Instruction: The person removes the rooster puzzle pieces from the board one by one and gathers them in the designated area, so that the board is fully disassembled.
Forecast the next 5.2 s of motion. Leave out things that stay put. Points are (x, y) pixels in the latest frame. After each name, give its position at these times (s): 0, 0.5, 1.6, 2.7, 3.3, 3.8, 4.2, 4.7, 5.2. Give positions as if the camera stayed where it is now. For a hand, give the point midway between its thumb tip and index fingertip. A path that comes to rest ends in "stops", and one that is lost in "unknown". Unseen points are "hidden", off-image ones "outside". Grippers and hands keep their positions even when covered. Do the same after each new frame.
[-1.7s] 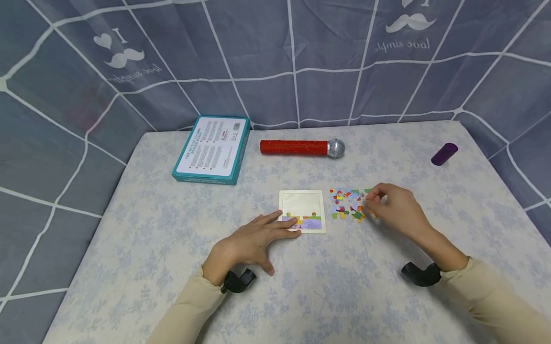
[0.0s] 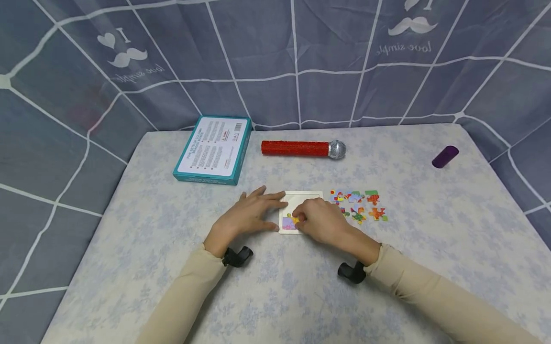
purple and pink puzzle piece: (288, 223) (289, 223) (309, 221) (342, 235) stops
right hand: (295, 221) (294, 222) (311, 218) (344, 231) (341, 224) (310, 219) stops

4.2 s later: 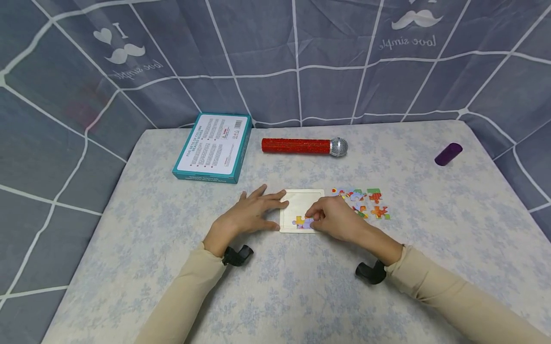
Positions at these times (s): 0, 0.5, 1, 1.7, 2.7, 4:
yellow and purple puzzle piece: (301, 223) (302, 222) (303, 222) (325, 222) (364, 232) hidden
right hand: (308, 222) (309, 222) (308, 222) (331, 220) (367, 229) (317, 215)

